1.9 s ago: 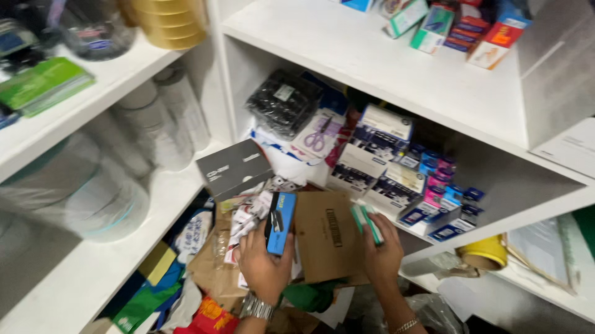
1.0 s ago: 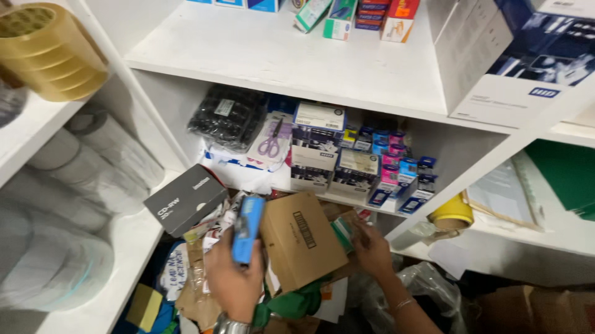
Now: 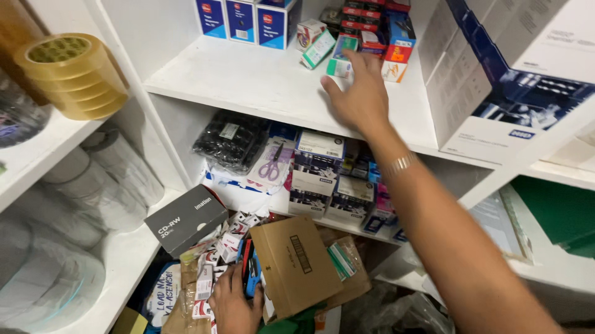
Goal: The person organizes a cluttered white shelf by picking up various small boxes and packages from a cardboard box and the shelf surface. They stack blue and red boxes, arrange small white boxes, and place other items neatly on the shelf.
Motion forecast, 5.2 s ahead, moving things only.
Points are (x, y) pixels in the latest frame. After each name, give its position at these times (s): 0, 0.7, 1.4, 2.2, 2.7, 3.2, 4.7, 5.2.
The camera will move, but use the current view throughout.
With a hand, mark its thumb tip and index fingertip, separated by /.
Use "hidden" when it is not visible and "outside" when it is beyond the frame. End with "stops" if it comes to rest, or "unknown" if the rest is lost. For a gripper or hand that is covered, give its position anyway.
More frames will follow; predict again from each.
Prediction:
pair of green and white boxes: (331, 53) (348, 41) (327, 78) (230, 249) (222, 272) stops
blue, red and orange box stack: (398, 48) (398, 48) (398, 48) (398, 48) (398, 48) (409, 39) (193, 60) (193, 60)
short stack of paper clip boxes: (373, 44) (373, 44) (373, 44) (373, 44) (373, 44) (373, 44) (373, 44) (357, 44)
left hand: (259, 286)/(240, 263) (232, 310)/(219, 297) (233, 294)/(224, 277) (225, 275)/(226, 258) (227, 288)/(226, 270) (231, 275)/(230, 263) unknown
right hand: (325, 80)/(343, 51) (319, 65)/(331, 42) (328, 94)/(337, 72) (238, 276)/(226, 258) (289, 176)/(301, 162) (387, 62)/(424, 49) (295, 9)/outside (342, 58)/(373, 53)

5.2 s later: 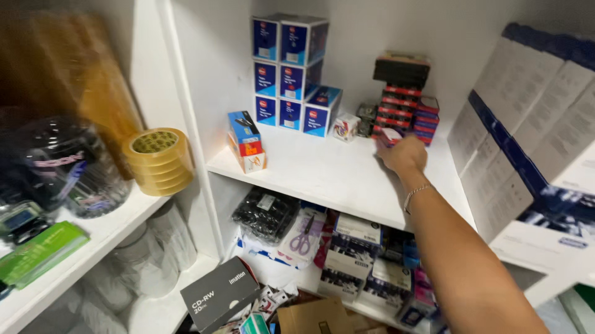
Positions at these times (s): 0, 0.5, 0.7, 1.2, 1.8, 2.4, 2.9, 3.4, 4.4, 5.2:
short stack of paper clip boxes: (389, 138) (304, 179) (285, 280) outside outside outside outside stops
tall stack of paper clip boxes: (425, 121) (425, 121) (425, 121) (425, 121) (425, 121) (425, 121) (425, 121) (425, 121) (430, 117) (368, 256)
right hand: (375, 149)/(403, 145) (304, 201)/(307, 171) (290, 309)/(290, 256) outside outside outside outside (416, 144)/(456, 133) (413, 137)/(451, 129) (368, 205)/(389, 186)

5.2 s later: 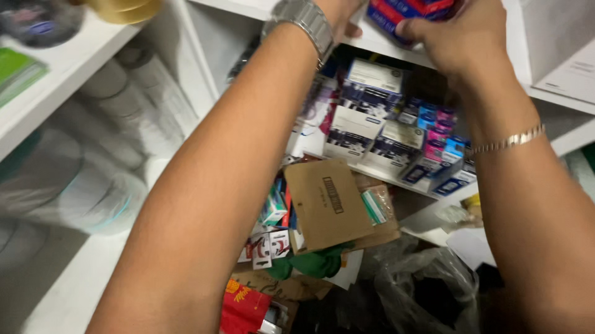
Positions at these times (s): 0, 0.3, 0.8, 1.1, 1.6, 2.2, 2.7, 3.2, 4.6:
tall stack of paper clip boxes: (409, 16) (309, 42) (198, 228) (163, 236) (85, 263) (77, 258) hidden hidden (73, 264)
yellow, orange and black packs: outside outside outside outside outside outside outside outside (214, 136)
left hand: outside outside/(292, 11) (204, 218)/(188, 213) (169, 235)/(152, 221) (90, 252)/(76, 254) (85, 249)/(81, 255) (258, 136)/(227, 109) outside (198, 133)/(185, 126)
right hand: (398, 25)/outside (317, 94)/(325, 56) (256, 241)/(252, 192) (273, 227)/(270, 204) (303, 226)/(301, 207) (323, 222)/(322, 201) (402, 45)/outside outside (261, 150)/(245, 121)

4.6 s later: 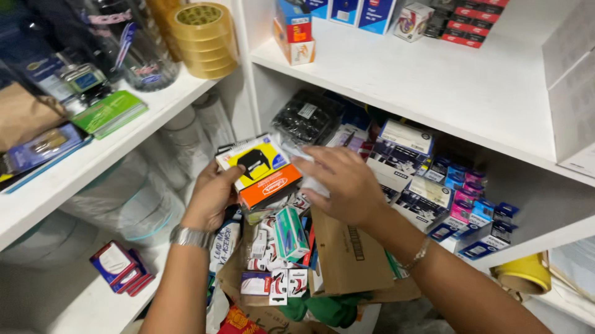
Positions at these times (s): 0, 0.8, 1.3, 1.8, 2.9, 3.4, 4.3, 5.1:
yellow, orange and black packs: (260, 171) (266, 185) (273, 194) (154, 287) (75, 318) hidden hidden hidden
stack of red and black staple boxes: (472, 22) (472, 22) (472, 22) (472, 22) (472, 22) (472, 22) outside outside
left hand: (249, 166)/(237, 159) (254, 177)/(227, 179) (265, 186)/(247, 184) (147, 306)/(148, 295) (86, 324)/outside (365, 114)/(357, 87) (421, 69)/(418, 57) (423, 69)/(420, 55)
right hand: (302, 187)/(293, 162) (311, 200)/(316, 191) (289, 187)/(304, 195) (263, 244)/(262, 214) (325, 224)/(318, 204) (450, 70)/(479, 41) (445, 23)/(527, 0) (456, 36)/(541, 13)

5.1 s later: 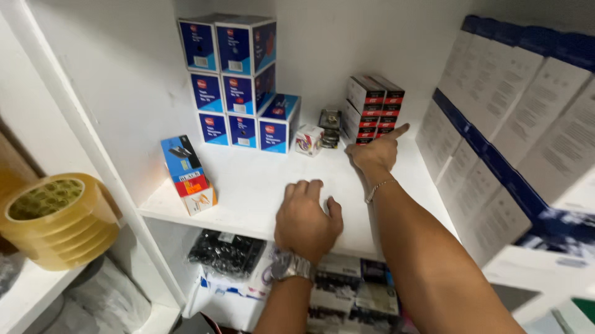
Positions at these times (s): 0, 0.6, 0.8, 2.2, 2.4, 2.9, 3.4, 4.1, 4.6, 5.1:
blue, red and orange box stack: (189, 174) (189, 174) (185, 177) (155, 179) stops
stack of red and black staple boxes: (373, 111) (373, 159) (339, 167) (198, 157) stops
small white printed box: (309, 140) (309, 140) hidden (299, 143) (299, 140) (299, 142) (298, 153) (234, 224) (249, 210) (248, 203)
left hand: (328, 202)/(322, 187) (257, 203)/(192, 190) (224, 205)/(137, 188) (294, 202)/(291, 205) (292, 201)/(290, 201) (291, 200)/(287, 197) (296, 202)/(271, 165) (257, 235)/(216, 217) (281, 224)/(224, 202) (324, 198)/(321, 195)
right hand: (348, 151)/(405, 128) (344, 214)/(395, 181) (310, 224)/(361, 189) (289, 158)/(309, 134) (290, 157)/(303, 150) (292, 155)/(304, 138) (286, 157)/(303, 150) (320, 181)/(321, 177) (322, 187)/(322, 181) (327, 148)/(357, 125)

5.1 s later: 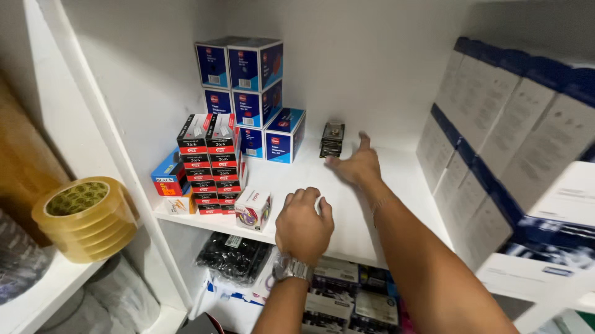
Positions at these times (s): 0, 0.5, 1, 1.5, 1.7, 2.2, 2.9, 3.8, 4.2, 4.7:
black and yellow blister packs: (332, 139) (327, 136) (326, 161) (284, 199) (285, 199) (297, 197) stops
blue tape dispenser box: (256, 65) (256, 65) (256, 65) (256, 65) (256, 65) (256, 65) (264, 63) (395, 115) (410, 138) (417, 153)
left hand: (324, 204)/(321, 201) (318, 201)/(313, 193) (315, 200)/(313, 188) (287, 227)/(287, 212) (279, 231)/(282, 219) (314, 211)/(314, 189) (268, 92)/(251, 45) (397, 129)/(368, 90) (420, 158)/(392, 138) (414, 163)/(403, 150)
right hand: (329, 159)/(358, 139) (322, 150)/(324, 126) (325, 179)/(317, 145) (289, 224)/(275, 179) (282, 230)/(270, 173) (317, 158)/(320, 142) (327, 180)/(326, 173) (366, 214)/(364, 206) (407, 243)/(411, 248) (396, 240)/(400, 244)

